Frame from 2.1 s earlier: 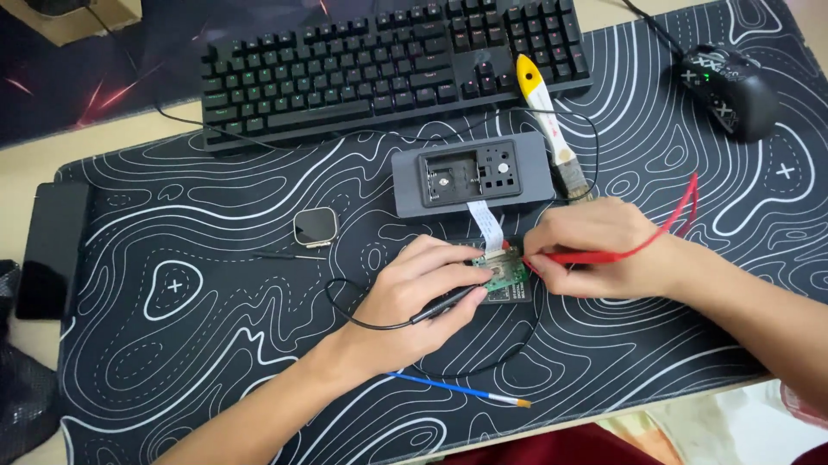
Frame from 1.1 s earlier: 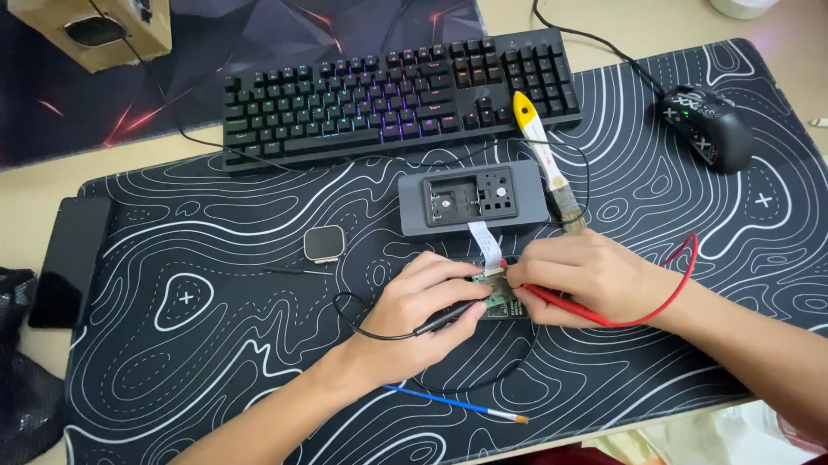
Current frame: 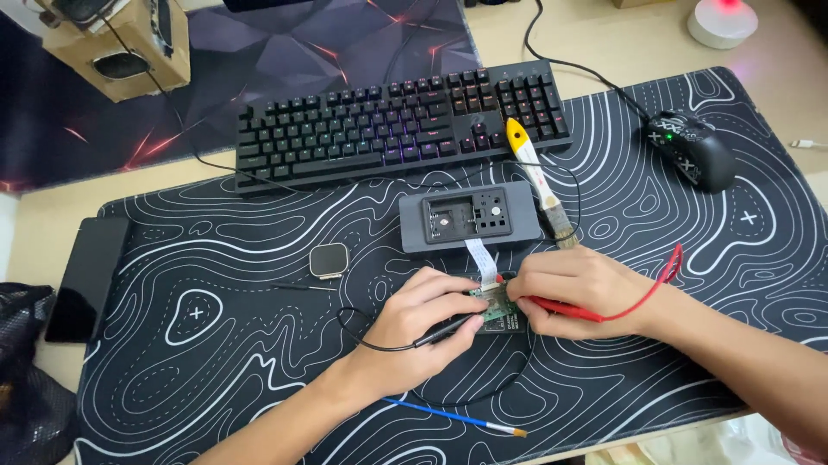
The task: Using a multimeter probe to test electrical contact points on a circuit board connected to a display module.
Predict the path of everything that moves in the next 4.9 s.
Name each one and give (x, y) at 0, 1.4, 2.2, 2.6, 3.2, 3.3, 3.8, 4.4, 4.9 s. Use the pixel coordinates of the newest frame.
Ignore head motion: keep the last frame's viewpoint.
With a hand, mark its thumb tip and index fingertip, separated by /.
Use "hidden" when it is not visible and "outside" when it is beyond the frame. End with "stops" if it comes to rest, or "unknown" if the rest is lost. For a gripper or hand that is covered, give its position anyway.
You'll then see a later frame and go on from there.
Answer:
red multimeter probe: (564, 309) (575, 298) (572, 287) (570, 283) (571, 286) (573, 285) (571, 287) (564, 292) (539, 278)
right hand: (519, 299)/(515, 303) (525, 292)/(523, 298) (520, 294)/(522, 293) (520, 295)/(524, 295) (522, 295)/(520, 296) (523, 295)/(522, 296) (522, 294)/(521, 297) (510, 305)/(519, 299) (510, 298)/(498, 290)

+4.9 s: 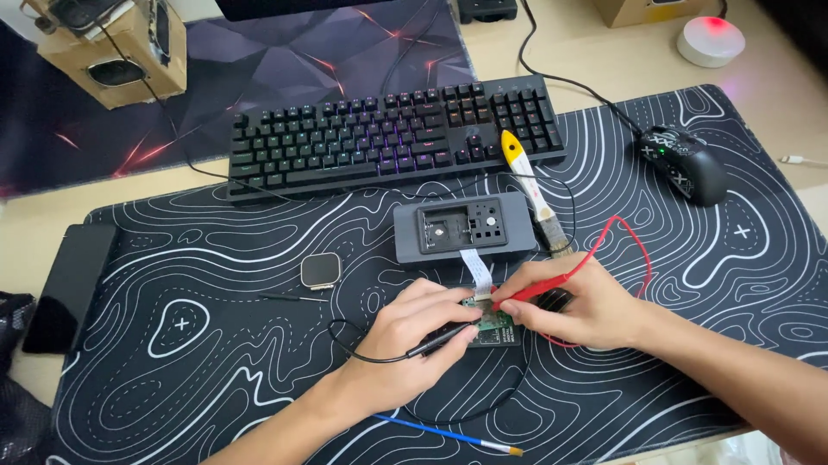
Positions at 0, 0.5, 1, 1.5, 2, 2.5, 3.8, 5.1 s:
red multimeter probe: (533, 291) (533, 291) (530, 291) (530, 292) (533, 290) (555, 287) (534, 297) (534, 299)
right hand: (504, 311)/(492, 303) (500, 307)/(495, 307) (501, 310)/(487, 302) (499, 309)/(488, 305) (501, 305)/(489, 300) (520, 304)/(511, 296) (503, 312)/(485, 304) (506, 321)/(480, 300)

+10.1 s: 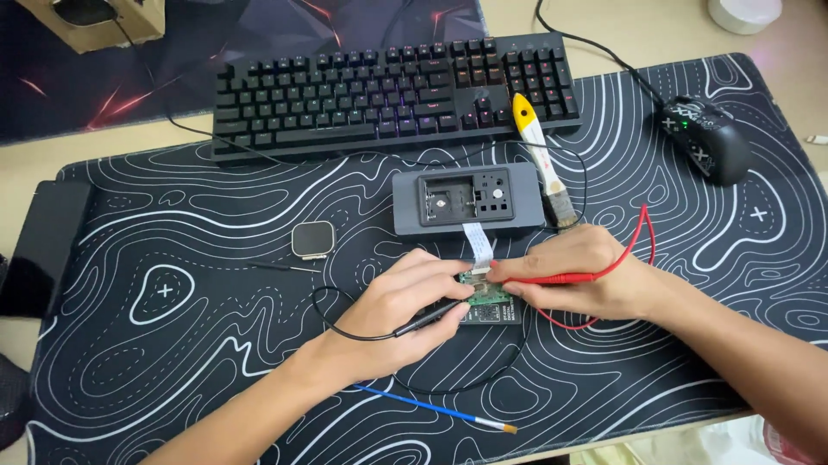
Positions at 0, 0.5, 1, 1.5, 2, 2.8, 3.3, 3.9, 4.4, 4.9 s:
red multimeter probe: (552, 279) (551, 277) (562, 265) (551, 278) (555, 272) (555, 280) (536, 286) (541, 263) (542, 266) (533, 268)
right hand: (508, 283)/(485, 279) (505, 283)/(483, 279) (513, 269)/(496, 264) (497, 278)/(482, 272) (513, 280)/(497, 273) (510, 286)/(521, 281) (506, 297)/(495, 281) (511, 280)/(497, 269) (508, 285)/(497, 274) (503, 286)/(489, 270)

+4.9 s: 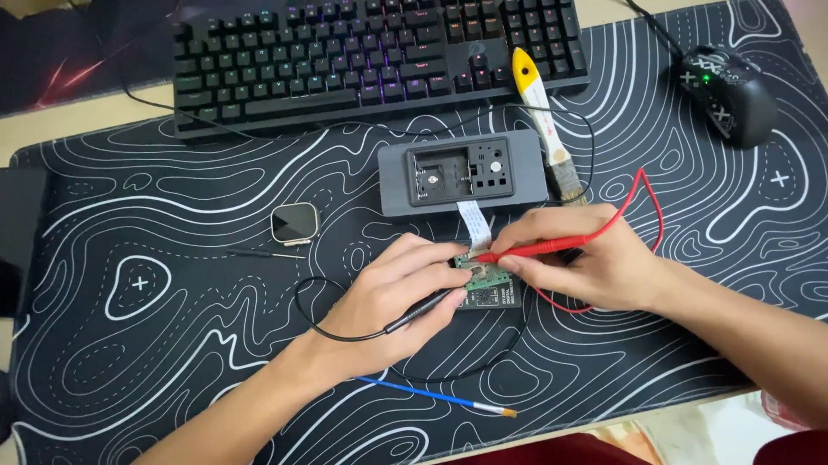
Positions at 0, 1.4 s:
red multimeter probe: (536, 248) (560, 237)
right hand: (503, 269)/(488, 252) (522, 251)/(515, 250)

